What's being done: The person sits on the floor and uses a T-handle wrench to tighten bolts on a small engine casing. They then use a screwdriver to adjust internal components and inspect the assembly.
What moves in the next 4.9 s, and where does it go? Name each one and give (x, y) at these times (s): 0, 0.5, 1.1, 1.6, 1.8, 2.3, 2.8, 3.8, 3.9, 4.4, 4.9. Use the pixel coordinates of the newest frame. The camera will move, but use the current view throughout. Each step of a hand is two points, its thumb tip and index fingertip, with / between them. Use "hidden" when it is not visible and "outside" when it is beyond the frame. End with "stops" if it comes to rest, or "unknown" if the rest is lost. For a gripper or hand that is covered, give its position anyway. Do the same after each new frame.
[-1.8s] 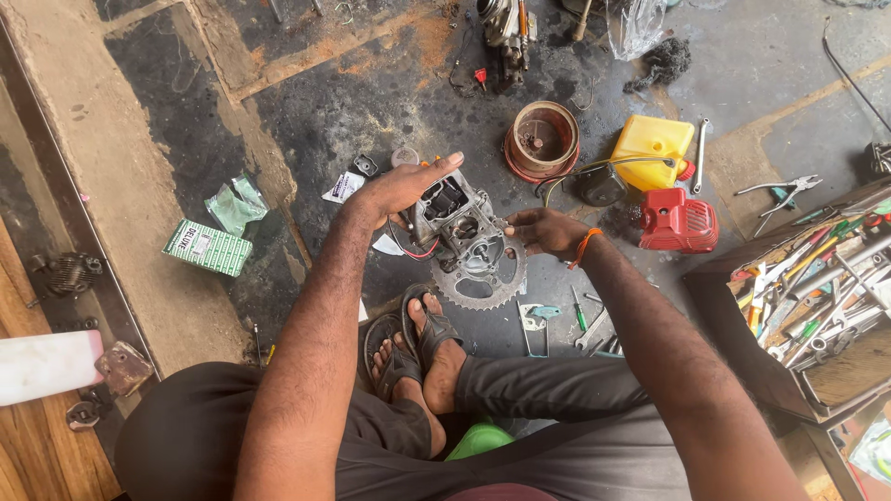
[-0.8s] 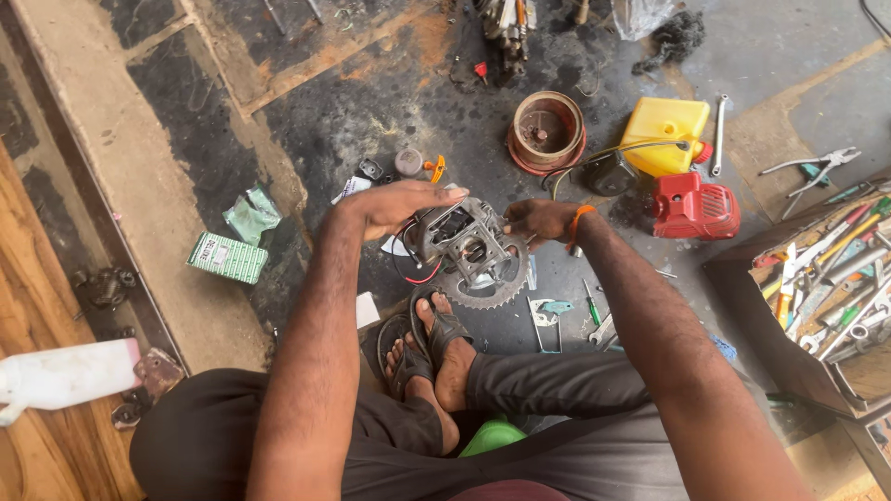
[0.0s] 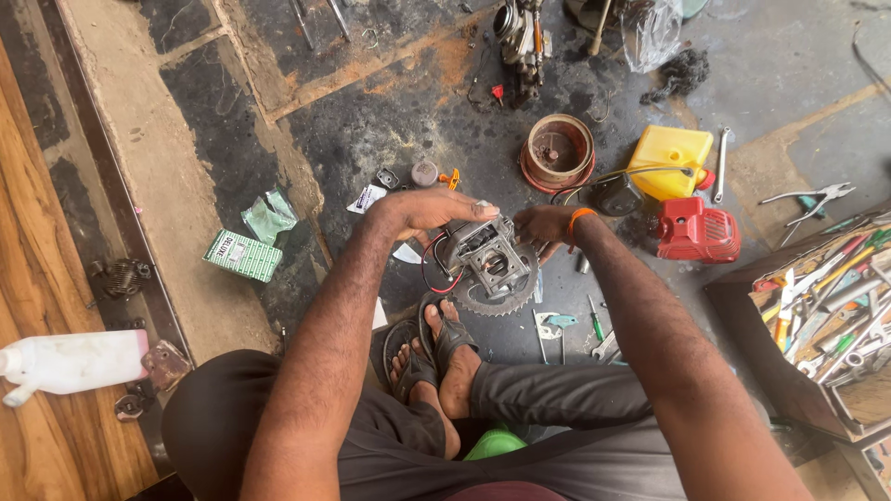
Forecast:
grey metal engine casing: (483, 253) (497, 256) (509, 263) (507, 260) (499, 254) (491, 244) (489, 238) (467, 237) (465, 237) (495, 270) (498, 261)
left hand: (490, 208)/(487, 211) (504, 252)/(484, 210) (516, 264)/(491, 215) (509, 248)/(494, 212) (503, 242)/(488, 202) (491, 226)/(478, 193) (491, 225)/(475, 184) (465, 209)/(449, 184) (465, 210)/(448, 186) (505, 266)/(492, 216) (509, 259)/(493, 204)
right hand: (517, 240)/(509, 232) (533, 257)/(508, 231) (535, 247)/(522, 226) (528, 241)/(521, 228) (524, 239)/(518, 228) (523, 240)/(517, 229) (522, 237)/(517, 226) (515, 244)/(510, 235) (515, 243)/(510, 234) (518, 251)/(510, 237) (522, 242)/(512, 228)

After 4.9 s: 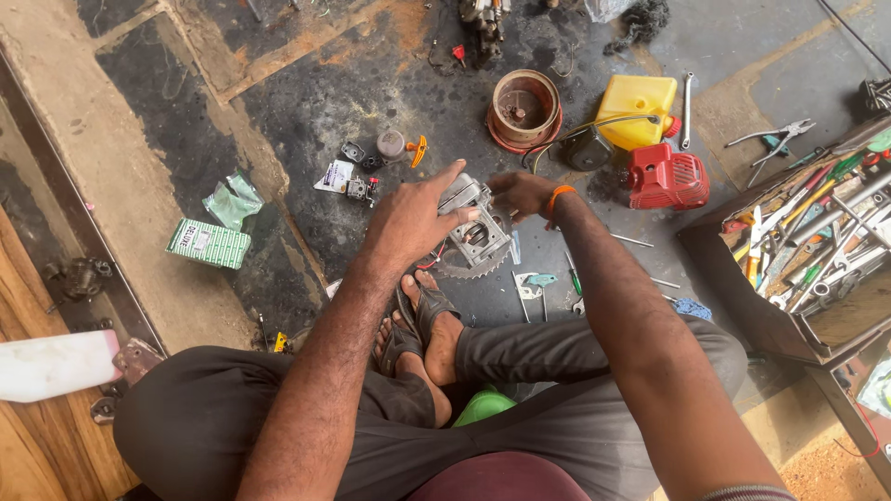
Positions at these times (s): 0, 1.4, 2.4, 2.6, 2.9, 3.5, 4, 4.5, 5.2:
grey metal engine casing: (471, 223) (486, 215) (486, 215) (493, 222) (502, 225) (479, 221) (485, 226) (480, 226) (479, 231)
left hand: (478, 214)/(458, 161) (486, 215)/(466, 154) (489, 216)/(459, 153) (489, 228)/(456, 158) (497, 239)/(464, 165) (427, 248)/(404, 193) (445, 203)/(447, 195) (453, 198)/(457, 211) (468, 195)/(462, 203)
right hand: (494, 203)/(483, 190) (504, 200)/(492, 190) (507, 175)/(507, 169) (526, 204)/(527, 197) (515, 218)/(522, 208) (487, 248)/(498, 235) (492, 247)/(503, 236) stops

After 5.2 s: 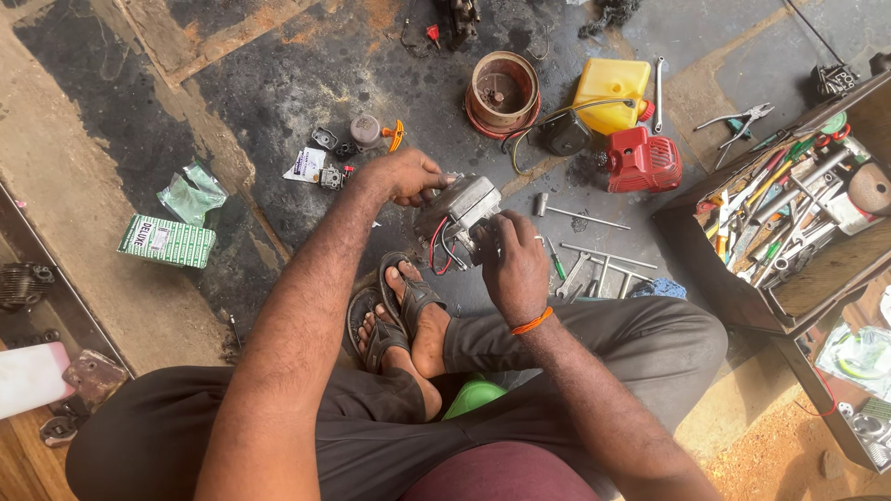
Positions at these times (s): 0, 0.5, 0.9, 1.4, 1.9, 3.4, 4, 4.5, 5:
left hand: (450, 180)/(444, 189) (439, 198)/(457, 185) (452, 194)/(457, 186) (435, 197)/(457, 181) (446, 196)/(456, 190) (196, 240)/(202, 216) (143, 330)/(182, 308) (353, 250)/(325, 244) (449, 257)/(385, 211)
right hand: (480, 233)/(494, 221) (481, 234)/(493, 222) (481, 236)/(492, 223) (483, 234)/(493, 224) (489, 236)/(500, 226) (486, 303)/(515, 282) (454, 385)/(470, 325) (468, 370)/(462, 346) (461, 243)/(500, 190)

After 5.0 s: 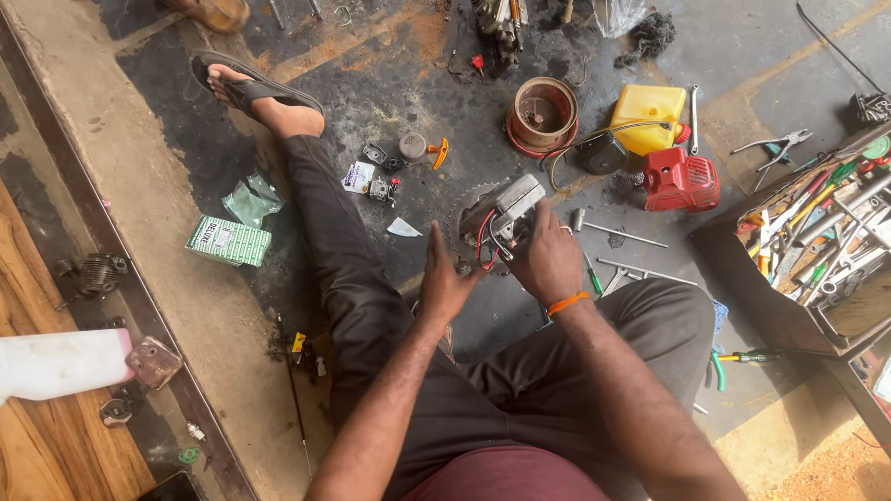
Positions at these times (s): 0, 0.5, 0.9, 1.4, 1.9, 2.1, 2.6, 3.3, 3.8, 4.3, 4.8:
grey metal engine casing: (503, 218) (495, 195) (598, 226) (507, 223) stops
small metal bolts: hidden hidden hidden hidden hidden hidden hidden hidden (339, 106) (462, 279) (463, 295)
left hand: (491, 266)/(432, 220) (512, 260)/(445, 223) (495, 253)/(440, 222) (458, 217)/(457, 214) (470, 213)/(458, 209) (467, 213)/(450, 214) (274, 92)/(309, 80) outside (275, 59)/(327, 15) (389, 233)/(478, 202) (416, 249)/(480, 232)
right hand: (505, 251)/(544, 201) (511, 229)/(537, 201) (582, 263)/(586, 240) (506, 255)/(496, 221) (522, 270)/(546, 225) (564, 279)/(585, 243) (660, 297)/(693, 276) (656, 299)/(710, 284) (649, 291)/(696, 269) (475, 308)/(472, 274) (471, 307)/(471, 284)

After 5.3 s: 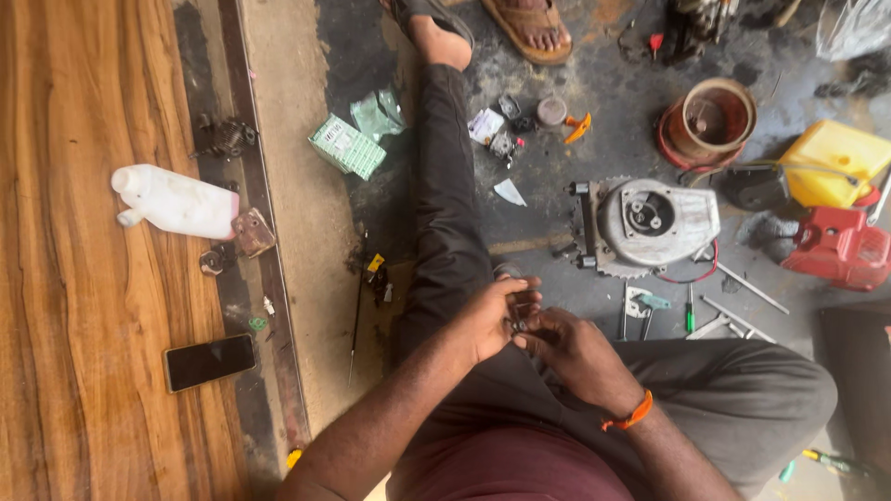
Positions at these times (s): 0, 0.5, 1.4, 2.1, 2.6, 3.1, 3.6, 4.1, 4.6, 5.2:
left hand: (517, 279)/(522, 278) (434, 214)/(444, 203) (438, 235)/(435, 225) (590, 326)/(594, 325) (573, 306)/(572, 304) (585, 262)/(584, 250) (657, 175)/(662, 164) (644, 181)/(649, 175) (644, 190)/(650, 188) (635, 193)/(635, 192)
right hand: (520, 346)/(524, 335) (569, 350)/(561, 352) (584, 336)/(573, 338) (630, 334)/(633, 329) (672, 281)/(685, 274) (669, 280)/(678, 271) (666, 298)/(673, 301) (661, 294)/(658, 302) (658, 296)/(656, 301) (676, 344)/(703, 330)

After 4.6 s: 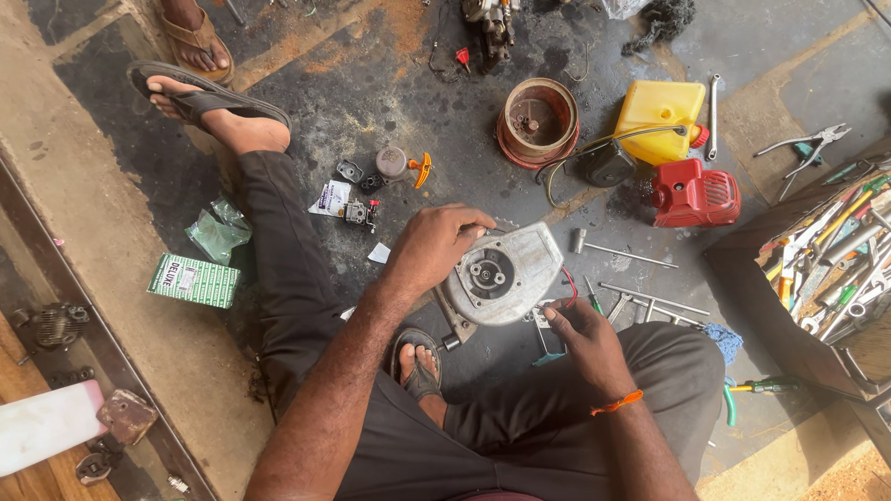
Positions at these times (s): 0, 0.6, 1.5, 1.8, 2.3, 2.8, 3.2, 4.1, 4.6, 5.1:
T-handle wrench with teal grip: (543, 341) (543, 341) (543, 341) (543, 341) (556, 345) (623, 419) (562, 319) (567, 306) (553, 312) (557, 314)
left hand: (482, 232)/(489, 225) (476, 236)/(478, 233) (304, 276)/(289, 258) (374, 359)/(296, 330) (378, 347)/(317, 330) (572, 373)/(580, 342) (547, 305)/(554, 291) (551, 297)/(549, 289) (540, 299)/(536, 286) (545, 310)/(538, 290)
right hand: (548, 313)/(552, 312) (571, 368)/(590, 343) (716, 378)/(715, 368) (620, 305)/(631, 290) (549, 331)/(557, 318) (626, 355)/(607, 345) (554, 317)/(551, 304) (554, 306)/(553, 293) (535, 307)/(555, 297) (549, 306)/(555, 296)

